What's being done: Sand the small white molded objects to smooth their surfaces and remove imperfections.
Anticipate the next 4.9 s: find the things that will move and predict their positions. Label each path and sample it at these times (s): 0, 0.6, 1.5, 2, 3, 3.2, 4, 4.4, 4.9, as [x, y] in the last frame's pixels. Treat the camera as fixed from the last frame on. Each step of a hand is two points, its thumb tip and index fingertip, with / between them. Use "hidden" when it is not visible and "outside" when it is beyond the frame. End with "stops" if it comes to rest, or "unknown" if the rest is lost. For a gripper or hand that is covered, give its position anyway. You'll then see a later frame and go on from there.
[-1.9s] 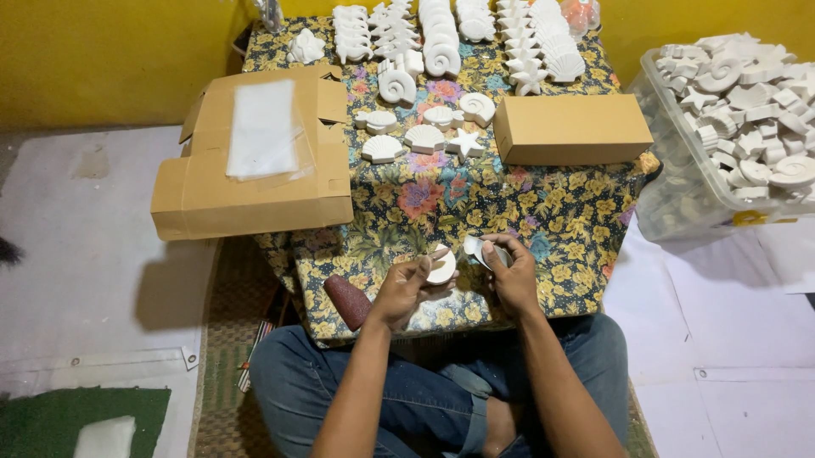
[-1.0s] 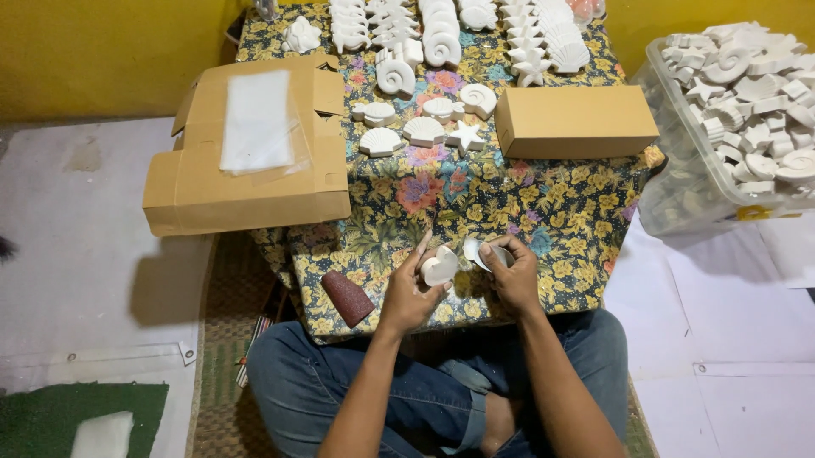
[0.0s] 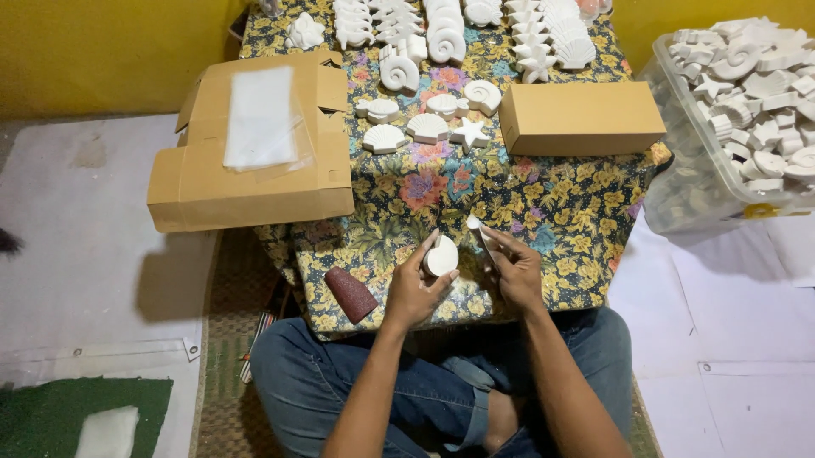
dusty folded sandpaper: [483, 238] [474, 257] [462, 263] [453, 272] [450, 272] [450, 273] [448, 274] [447, 275] [459, 263]
left hand: [453, 278]/[434, 233] [453, 275]/[435, 234] [450, 280]/[440, 244] stops
right hand: [488, 246]/[484, 228] [466, 262]/[465, 257] [460, 271]/[453, 263] [461, 276]/[447, 269] [458, 273]/[445, 265] [461, 274]/[448, 268] [459, 274]/[446, 266] [455, 277]/[443, 269] [464, 267]/[455, 259]

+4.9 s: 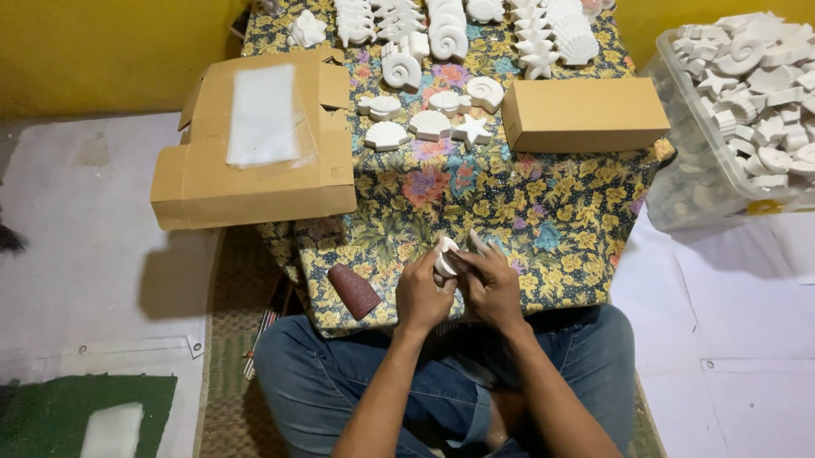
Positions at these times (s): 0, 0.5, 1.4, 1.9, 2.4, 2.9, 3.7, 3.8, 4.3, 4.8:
dusty folded sandpaper: [460, 262] [457, 258] [457, 264] [457, 264] [449, 272] [447, 270] [454, 262] [445, 273] [459, 265] [455, 262]
right hand: [465, 266]/[456, 258] [460, 265]/[454, 256] [464, 270]/[454, 261] [464, 269]/[453, 262] [458, 275]/[449, 271] [459, 273]/[453, 267] [456, 267]/[451, 261] [450, 276]/[441, 267] [458, 277]/[454, 264] [454, 275]/[448, 258]

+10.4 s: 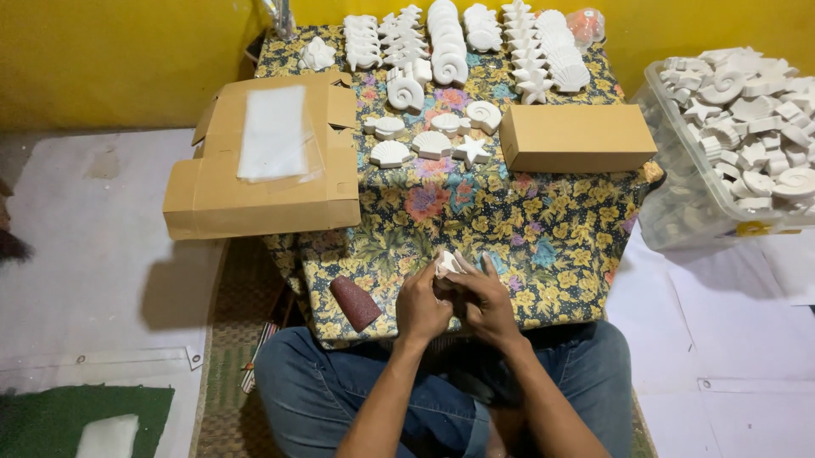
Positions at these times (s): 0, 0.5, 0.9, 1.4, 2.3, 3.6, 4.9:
dusty folded sandpaper: [447, 285] [479, 265] [480, 265] [483, 262] [504, 249] [496, 258] [493, 260]
right hand: [455, 289]/[445, 280] [489, 270]/[485, 255] [489, 267]/[492, 239] [483, 270]/[491, 234] [491, 264]/[504, 253] [477, 276]/[493, 245] [485, 270]/[487, 257]

